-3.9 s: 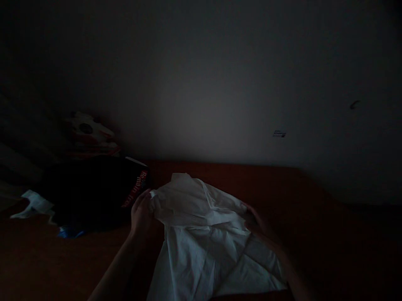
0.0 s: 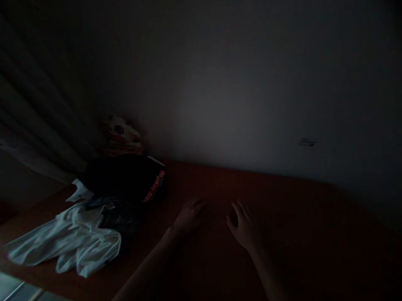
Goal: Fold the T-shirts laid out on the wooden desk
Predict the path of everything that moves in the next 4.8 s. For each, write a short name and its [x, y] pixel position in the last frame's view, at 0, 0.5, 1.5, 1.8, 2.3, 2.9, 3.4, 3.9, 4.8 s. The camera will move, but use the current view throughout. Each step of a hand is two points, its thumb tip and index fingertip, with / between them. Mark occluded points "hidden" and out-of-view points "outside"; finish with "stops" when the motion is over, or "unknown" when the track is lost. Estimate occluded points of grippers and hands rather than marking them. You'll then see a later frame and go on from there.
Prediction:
white T-shirt with dark square print: [82, 234] [82, 234] [82, 234] [82, 234] [78, 237] [197, 219] [216, 213] [220, 216] [221, 222]
left hand: [202, 211]/[206, 204] [202, 215]/[205, 210] [201, 215]/[205, 210] [183, 217]/[187, 207] [113, 237]/[106, 214] [192, 202]/[191, 191] [204, 221]/[204, 206] [176, 194]/[176, 192] [193, 209]/[199, 202]
right hand: [229, 216]/[232, 204] [232, 218]/[232, 210] [232, 219]/[233, 211] [232, 220]/[233, 212] [231, 221]/[233, 212] [244, 213]/[244, 208] [227, 222]/[233, 211] [269, 211]/[271, 209] [222, 231]/[217, 218]

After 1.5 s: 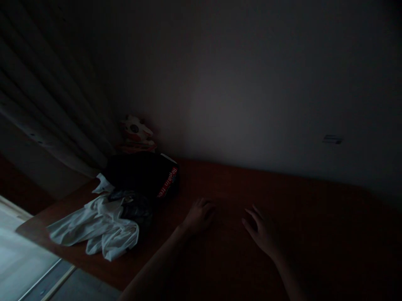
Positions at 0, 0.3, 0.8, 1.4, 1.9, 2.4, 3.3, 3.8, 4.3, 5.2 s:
white T-shirt with dark square print: [107, 222] [107, 222] [103, 224] [211, 216] [229, 211] [232, 214] [235, 221] [237, 230] [225, 223] [216, 205]
left hand: [213, 212]/[217, 207] [195, 213]/[200, 203] [132, 226]/[126, 205] [205, 198]/[203, 188] [216, 218]/[216, 203] [189, 190]/[188, 188] [205, 205]/[211, 199] [204, 208]/[205, 207] [185, 192]/[185, 185] [193, 196]/[191, 189]
right hand: [244, 219]/[246, 210] [245, 219]/[246, 211] [244, 220]/[246, 211] [258, 213]/[258, 207] [240, 220]/[246, 210] [286, 213]/[288, 210] [234, 230]/[229, 216] unknown

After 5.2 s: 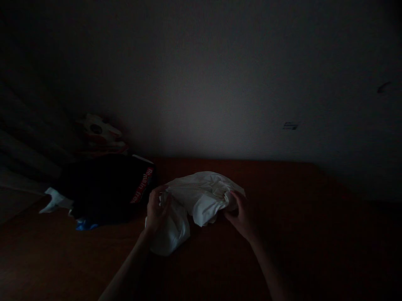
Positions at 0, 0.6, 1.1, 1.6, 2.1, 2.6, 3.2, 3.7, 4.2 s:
white T-shirt with dark square print: [195, 201] [196, 221] [192, 216] [191, 209] [191, 215] [205, 197] [208, 197] [219, 194] [222, 207]
left hand: [170, 196]/[168, 189] [180, 205]/[181, 207] [183, 203]/[177, 190] [165, 194]/[169, 187] [181, 208]/[181, 195] [177, 197]/[174, 191] [159, 188]/[166, 187] [171, 168]/[165, 165] [192, 216]/[192, 220]
right hand: [224, 208]/[230, 192] [235, 206]/[228, 210] [226, 205]/[232, 197] [241, 194]/[241, 186] [228, 207]/[227, 207] [233, 200]/[245, 190] [255, 186]/[257, 184] [274, 172]/[278, 167] [253, 218]/[250, 222]

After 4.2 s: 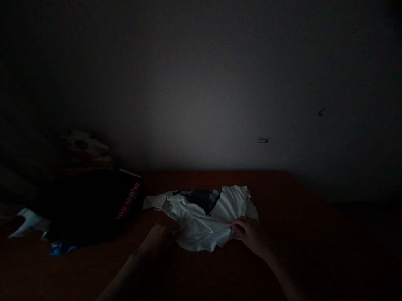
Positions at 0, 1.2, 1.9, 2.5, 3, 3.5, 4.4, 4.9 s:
white T-shirt with dark square print: [206, 216] [202, 237] [190, 233] [203, 236] [195, 244] [194, 237] [194, 243] [188, 246]
left hand: [178, 228]/[178, 231] [182, 247]/[189, 225] [180, 210]/[182, 201] [172, 210]/[171, 201] [180, 210]/[177, 207] [159, 210]/[160, 206] [154, 210]/[155, 208] [141, 229]/[144, 225]
right hand: [234, 224]/[231, 228] [230, 239]/[224, 220] [209, 258]/[212, 241] [241, 222]/[242, 214] [246, 220]/[241, 211] [250, 209]/[246, 208] [249, 214]/[246, 217] [243, 225]/[242, 234]

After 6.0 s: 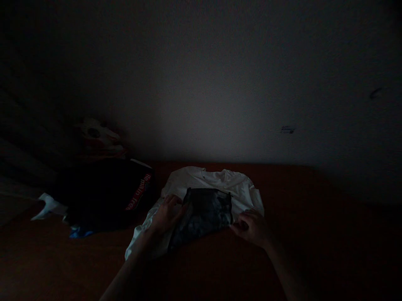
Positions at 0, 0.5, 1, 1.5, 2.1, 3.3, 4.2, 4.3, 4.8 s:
white T-shirt with dark square print: [204, 207] [203, 201] [202, 196] [210, 195] [216, 192] [212, 196] [213, 222] stops
left hand: [184, 207]/[184, 207] [180, 217]/[186, 212] [174, 200]/[182, 199] [181, 217]/[185, 200] [172, 210]/[176, 201] [169, 200]/[169, 198] [186, 212]/[187, 204] [185, 212]/[187, 202] [184, 209]/[186, 207]
right hand: [231, 224]/[241, 228] [225, 217]/[228, 197] [221, 202]/[221, 200] [249, 196]/[246, 193] [239, 199]/[240, 200] [247, 195]/[245, 197] [241, 200]/[245, 197] [236, 206]/[241, 197] [238, 210]/[235, 207]

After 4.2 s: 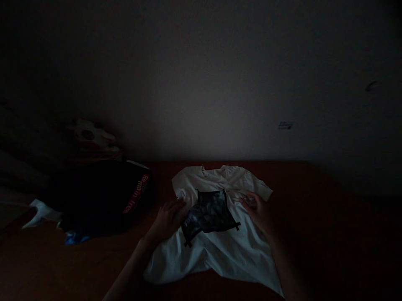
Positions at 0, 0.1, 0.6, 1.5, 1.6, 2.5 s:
white T-shirt with dark square print: [214, 222] [213, 222] [216, 221] [216, 232] [215, 230] [221, 232]
right hand: [241, 198]/[245, 194] [237, 204]/[241, 195] [238, 208]/[235, 206] [244, 205]/[246, 198] [248, 203]/[249, 197] [185, 199]/[193, 195]

